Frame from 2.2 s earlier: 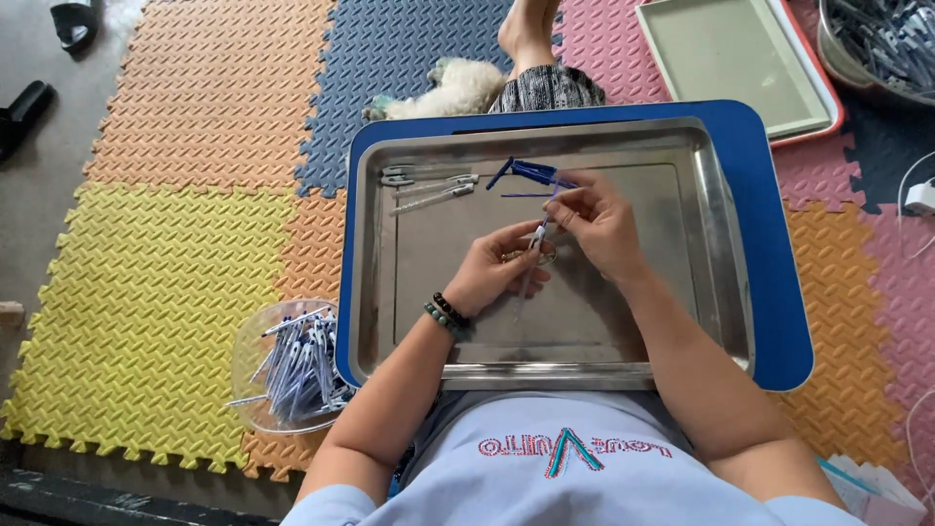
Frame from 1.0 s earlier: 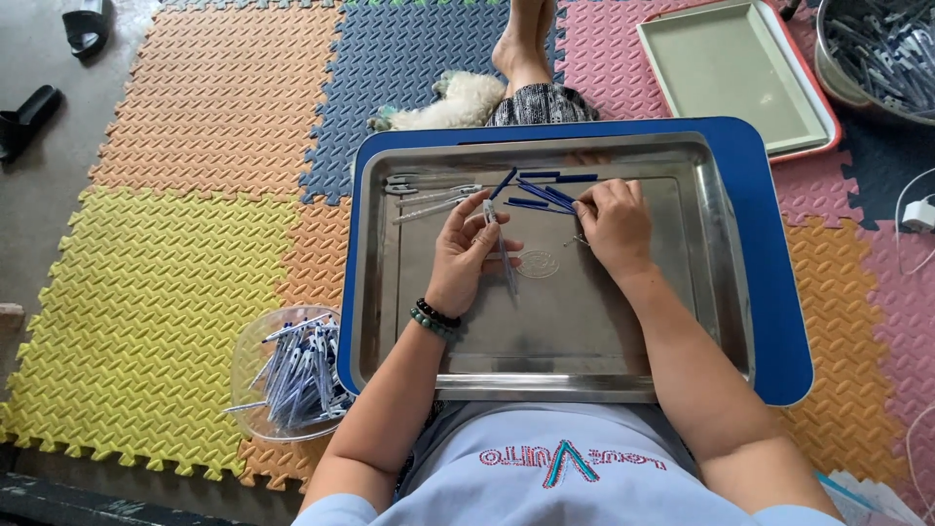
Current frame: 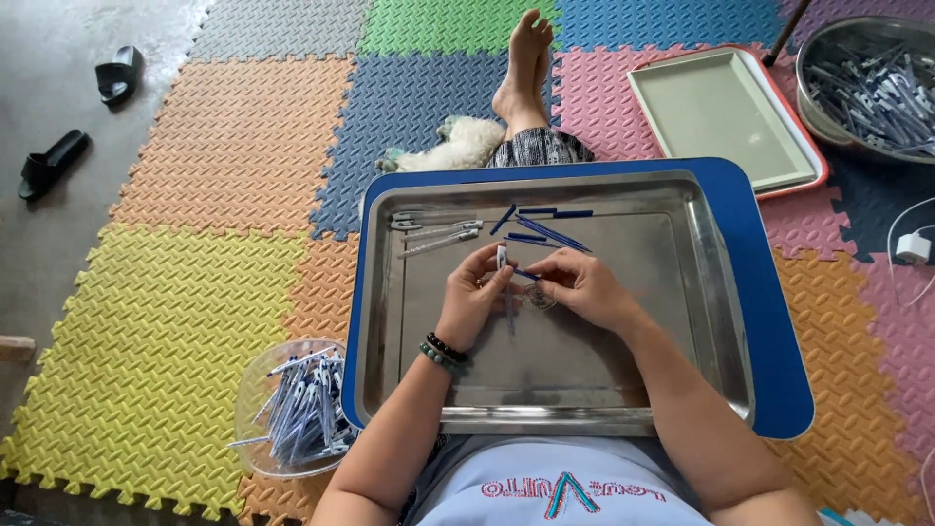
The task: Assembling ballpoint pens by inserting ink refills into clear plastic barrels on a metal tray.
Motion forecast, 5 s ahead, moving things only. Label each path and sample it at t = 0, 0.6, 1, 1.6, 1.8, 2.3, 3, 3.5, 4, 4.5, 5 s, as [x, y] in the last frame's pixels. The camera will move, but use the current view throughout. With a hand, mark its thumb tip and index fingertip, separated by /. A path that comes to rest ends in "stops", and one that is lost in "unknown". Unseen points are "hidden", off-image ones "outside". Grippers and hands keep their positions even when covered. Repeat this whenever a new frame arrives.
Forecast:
clear pen barrel with white clip: [505, 281] [525, 299] [532, 305] [531, 304] [542, 287] [545, 290] [545, 292] [542, 286] [542, 286] [390, 258] hidden
short dark blue pen tube: [527, 275] [543, 270] [552, 257] [553, 252] [574, 234] [574, 243] [571, 249] [559, 251] hidden hidden hidden
left hand: [507, 267]/[503, 245] [532, 286]/[529, 263] [542, 301]/[541, 278] [540, 293]/[537, 278] [539, 301]/[542, 288] [541, 305]/[546, 293] [541, 306]/[545, 295] [540, 301]/[542, 290] [538, 302]/[540, 291] [394, 273]/[391, 254] [305, 345]/[292, 334]
right hand: [538, 290]/[530, 274] [542, 264]/[541, 257] [555, 251]/[551, 241] [541, 266]/[548, 230] [559, 246]/[574, 212] [573, 236]/[574, 220] [577, 231]/[568, 233] [565, 238]/[558, 251] [560, 241]/[558, 259] [604, 241]/[604, 237] [580, 276]/[581, 271]

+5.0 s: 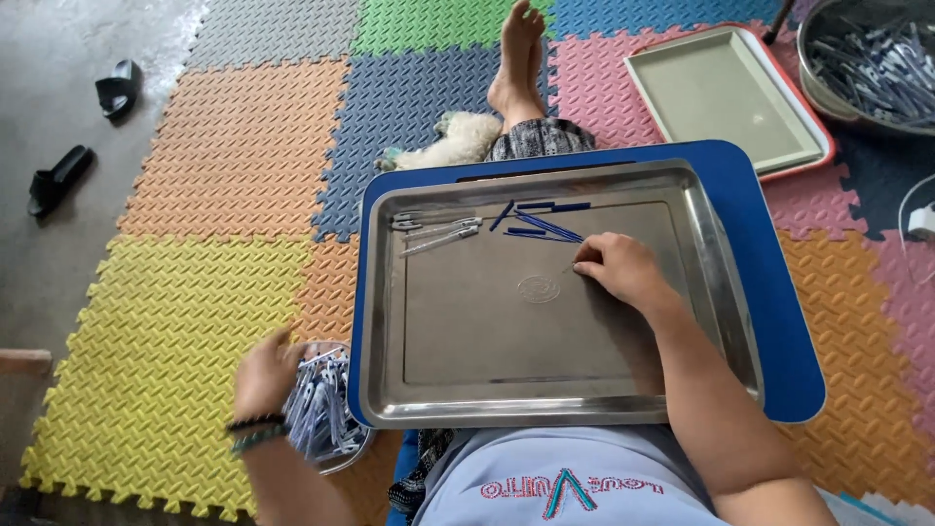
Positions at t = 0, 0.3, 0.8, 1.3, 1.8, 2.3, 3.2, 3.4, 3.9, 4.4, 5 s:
clear pen barrel with white clip: [441, 241] [441, 241] [449, 242] [539, 272] [544, 278] [536, 271] [516, 264] [527, 269] [532, 272] [526, 273] [507, 260]
thin blue ink refill: hidden hidden [537, 218] [537, 218] [537, 218] [537, 218] [580, 200] [589, 196] [562, 213] [538, 241] hidden
left hand: [304, 348]/[291, 337] [402, 254]/[412, 237] [438, 257]/[441, 250] [543, 300]/[542, 268] [542, 306]/[543, 268] [536, 297]/[536, 261] [523, 283]/[521, 258] [527, 291]/[529, 266] [528, 296]/[531, 268] [523, 294]/[527, 268] [512, 276]/[509, 253]
right hand: [578, 268]/[579, 262] [581, 255]/[582, 251] [579, 252]/[574, 242] [568, 241]/[572, 229] [559, 236]/[569, 230] [569, 224]/[564, 229] [570, 223]/[586, 193] [570, 224]/[610, 172] [555, 240]/[577, 186] [543, 244]/[540, 237] [528, 248]/[531, 223]

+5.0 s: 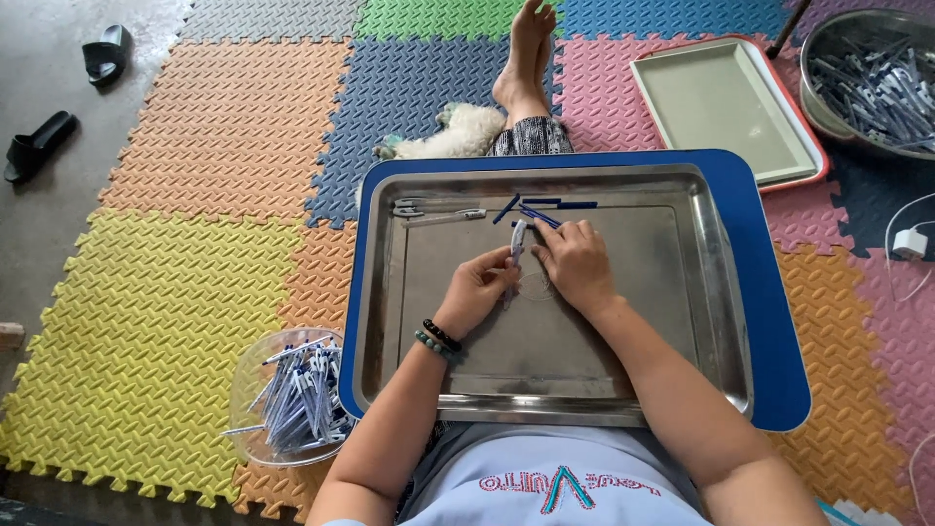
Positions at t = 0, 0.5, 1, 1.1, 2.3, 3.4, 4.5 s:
clear pen barrel with white clip: [513, 256] [483, 238] [357, 172] [344, 173] [528, 268] [537, 271] [539, 271]
short dark blue pen tube: [533, 226] [535, 273] [546, 360] [539, 361] [542, 262] [571, 230] [562, 236]
left hand: [515, 273]/[513, 250] [487, 250]/[486, 235] [374, 189]/[357, 161] [359, 187]/[339, 160] [527, 285]/[531, 262] [533, 292]/[540, 268] [532, 292]/[538, 272]
right hand: [532, 246]/[536, 221] [546, 268]/[551, 266] [566, 364]/[560, 355] [557, 365]/[550, 356] [548, 258]/[557, 252] [574, 215]/[587, 209] [562, 225]/[562, 234]

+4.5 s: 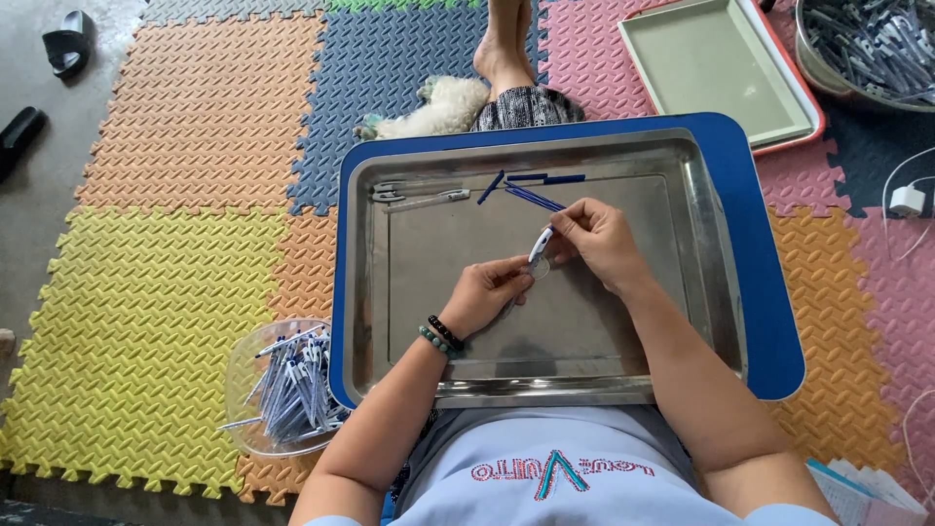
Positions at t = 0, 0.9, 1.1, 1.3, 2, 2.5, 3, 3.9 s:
clear pen barrel with white clip: [532, 260] [530, 261] [472, 243] [319, 249] hidden hidden hidden hidden
clear pen barrel with white clip: [430, 200] [430, 200] [430, 200] [430, 200] [419, 212] [462, 247] [476, 244] [526, 260]
bunch of clear pen barrels: [403, 191] [403, 191] [403, 191] [403, 191] [398, 202] [446, 247] [442, 232] [442, 232]
left hand: [526, 283]/[531, 261] [523, 282]/[530, 264] [467, 260]/[469, 238] [320, 268]/[314, 248] [289, 331]/[286, 323] [352, 252]/[348, 235] [474, 249]/[477, 242] [524, 282]/[527, 254]
right hand: [553, 212]/[555, 222] [551, 216]/[550, 224] [563, 204]/[561, 204] [577, 196]/[575, 185] [458, 213]/[445, 194] [498, 230]/[497, 217] [488, 337]/[483, 331] [546, 213]/[553, 207]

